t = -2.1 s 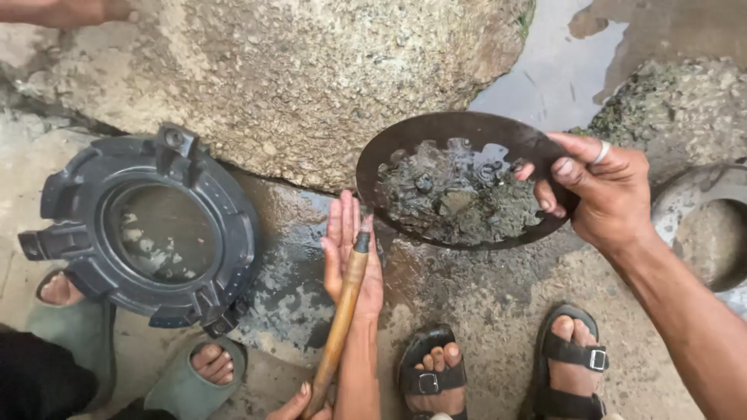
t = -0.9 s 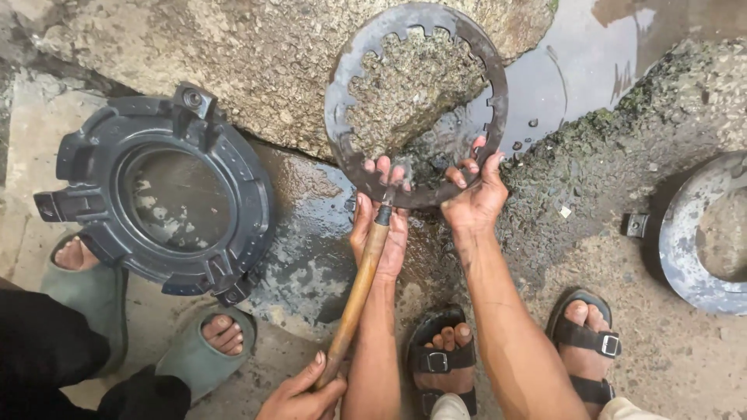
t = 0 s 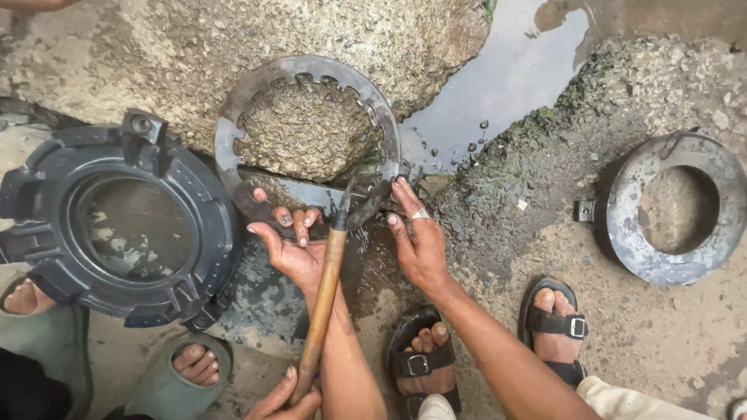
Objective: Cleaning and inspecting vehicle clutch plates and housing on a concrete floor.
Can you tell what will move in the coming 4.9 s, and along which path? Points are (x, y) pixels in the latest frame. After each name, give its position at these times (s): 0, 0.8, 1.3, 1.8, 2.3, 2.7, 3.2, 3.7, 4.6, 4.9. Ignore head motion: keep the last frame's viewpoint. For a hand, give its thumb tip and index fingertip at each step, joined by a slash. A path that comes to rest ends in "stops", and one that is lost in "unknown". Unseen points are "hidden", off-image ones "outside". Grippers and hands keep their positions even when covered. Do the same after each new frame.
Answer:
thin metal clutch ring with inner teeth: (307, 147) (308, 155) (307, 151) (309, 152) (312, 152) (312, 155) (320, 153) (323, 146) (337, 147) (340, 150)
left hand: (245, 229)/(254, 195) (246, 233)/(258, 199) (246, 229)/(260, 197) (251, 232)/(264, 199) (249, 221)/(267, 197) (254, 222)/(271, 202) (258, 223)/(275, 202) (266, 216)/(272, 195) (284, 202)/(285, 176) (282, 203)/(283, 177)
right hand: (394, 218)/(398, 187) (355, 236)/(386, 192) (359, 206)/(392, 165) (360, 151)/(390, 108) (362, 167)/(388, 130) (353, 146)/(381, 113) (332, 187)/(320, 198) (333, 173)/(323, 189) (324, 240)/(345, 192) (322, 257)/(339, 182)

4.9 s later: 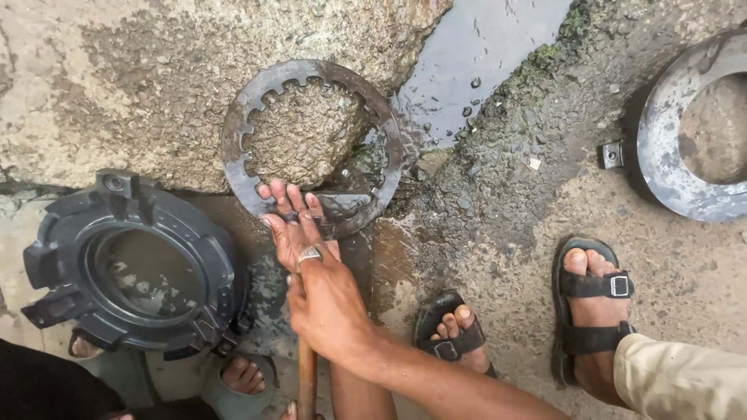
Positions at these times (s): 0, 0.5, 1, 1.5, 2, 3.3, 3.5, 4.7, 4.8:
thin metal clutch ring with inner teeth: (312, 149) (312, 145) (317, 146) (307, 155) (296, 163) (288, 159) (285, 165) (274, 160) (275, 160)
left hand: (262, 219)/(260, 191) (264, 216)/(260, 186) (268, 212)/(266, 184) (252, 223)/(256, 198) (214, 228)/(231, 189) (212, 225)/(220, 188) (210, 226)/(214, 185) (229, 238)/(241, 198) (231, 248)/(244, 202)
right hand: (295, 279)/(291, 201) (324, 287)/(329, 240) (349, 222)/(386, 184) (361, 215)/(389, 176) (376, 153)/(374, 148) (376, 206)/(374, 193) (367, 211)/(371, 198) (315, 245)/(315, 234) (320, 241)/(320, 230)

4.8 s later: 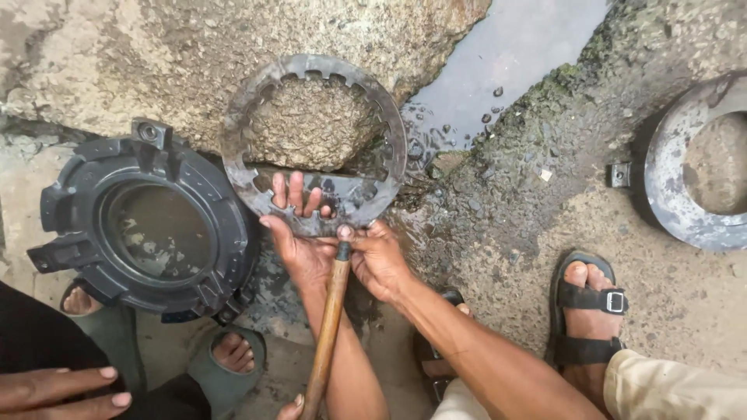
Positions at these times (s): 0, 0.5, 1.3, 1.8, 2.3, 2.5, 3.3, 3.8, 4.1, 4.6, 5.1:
thin metal clutch ring with inner teeth: (313, 146) (296, 127) (111, 208) (206, 143) (345, 170) (335, 166) (349, 160) (348, 167) (344, 161) (345, 165) (349, 167)
left hand: (261, 223)/(276, 183) (287, 264)/(312, 210) (274, 264)/(296, 223) (279, 261)/(294, 228) (265, 225)/(285, 204) (267, 214)/(292, 209) (274, 205)/(302, 195) (274, 208)/(301, 193) (277, 212)/(302, 198) (281, 210)/(306, 196) (277, 213)/(302, 190)
right hand: (343, 230)/(345, 219) (361, 222)/(356, 207) (204, 259)/(191, 246) (323, 194)/(312, 181) (423, 206)/(416, 197) (436, 194)/(437, 185) (391, 279)/(367, 228) (361, 274)/(350, 244) (350, 276)/(325, 227) (343, 229)/(338, 221) (325, 221)/(340, 220)

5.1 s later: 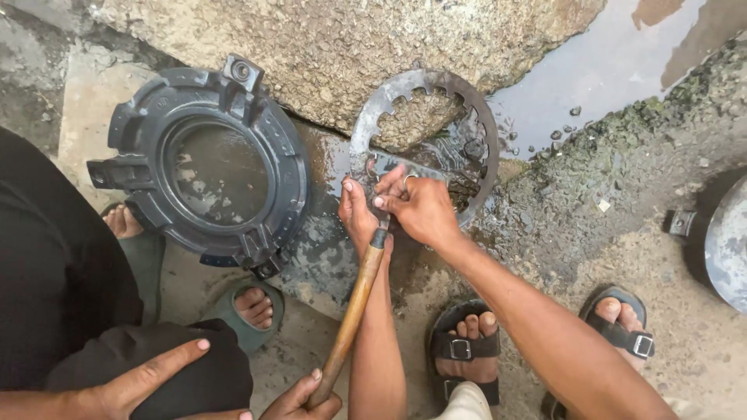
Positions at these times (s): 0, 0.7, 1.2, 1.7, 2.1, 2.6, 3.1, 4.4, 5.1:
thin metal clutch ring with inner teeth: (424, 154) (424, 155) (421, 179) (426, 200) (439, 177) (439, 178) (443, 176) (431, 166) (433, 171)
left hand: (347, 183)/(371, 166) (354, 178)/(370, 165) (358, 220)/(367, 204) (325, 191)/(352, 163) (379, 199)/(383, 178) (374, 199)/(378, 178) (374, 197)/(380, 176) (384, 222)/(370, 200) (389, 225)/(376, 211)
right hand: (384, 202)/(397, 205) (383, 172)/(379, 173) (378, 193)/(379, 202) (367, 236)/(376, 233) (409, 244)/(417, 237) (409, 214)/(407, 213) (408, 200)/(402, 199) (373, 191)/(388, 201) (380, 187)/(392, 203)

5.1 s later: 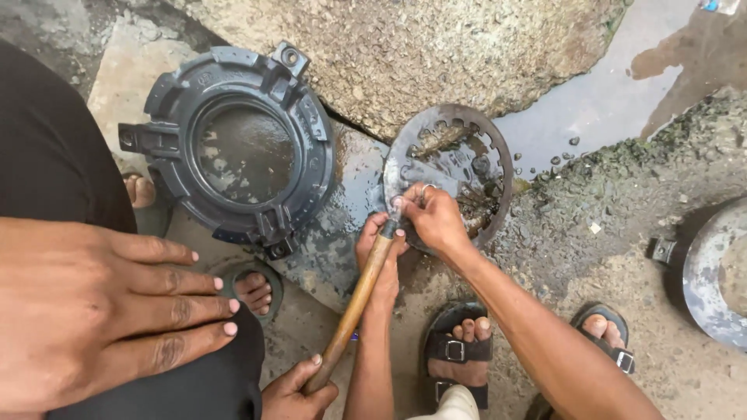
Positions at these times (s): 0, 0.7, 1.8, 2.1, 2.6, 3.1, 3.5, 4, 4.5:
thin metal clutch ring with inner teeth: (448, 182) (457, 199) (441, 207) (445, 218) (450, 210) (451, 211) (452, 210) (454, 206) (437, 196)
left hand: (401, 228)/(389, 213) (426, 249)/(403, 222) (395, 242)/(380, 210) (391, 202)/(399, 192) (413, 204)/(410, 188) (407, 208)/(394, 184) (402, 211)/(392, 188) (391, 212)/(389, 188) (356, 203)/(393, 180)
right hand: (398, 190)/(406, 207) (404, 179)/(408, 182) (391, 216)/(388, 214) (392, 237)/(390, 234) (417, 224)/(409, 223) (409, 187)/(415, 179) (400, 186)/(410, 179) (398, 200)/(405, 190) (384, 209)/(393, 212)

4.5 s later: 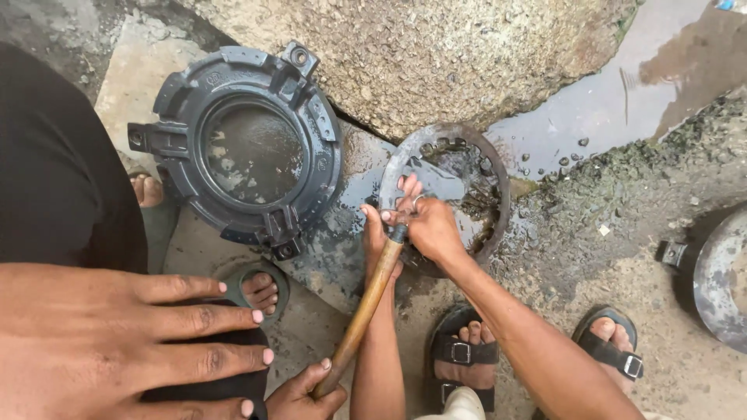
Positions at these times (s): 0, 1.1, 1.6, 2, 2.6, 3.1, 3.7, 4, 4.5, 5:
thin metal clutch ring with inner teeth: (445, 199) (443, 201) (442, 200) (449, 201) (439, 203) (444, 201) (446, 194) (447, 198) (448, 197) (462, 194)
left hand: (362, 206)/(399, 183) (360, 213)/(400, 191) (359, 216)/(395, 190) (374, 209)/(401, 197) (372, 207)/(397, 200) (382, 213)/(392, 214) (385, 212)/(401, 208) (385, 208)/(404, 190) (385, 209)/(402, 189) (408, 234)/(414, 214)
right hand: (390, 212)/(399, 215) (394, 222)/(388, 198) (397, 233)/(375, 203) (410, 188)/(395, 158) (416, 186)/(412, 169) (414, 175)/(408, 175) (416, 186)/(419, 175) (430, 173)/(431, 165) (416, 169)/(431, 173) (441, 150)/(440, 151)

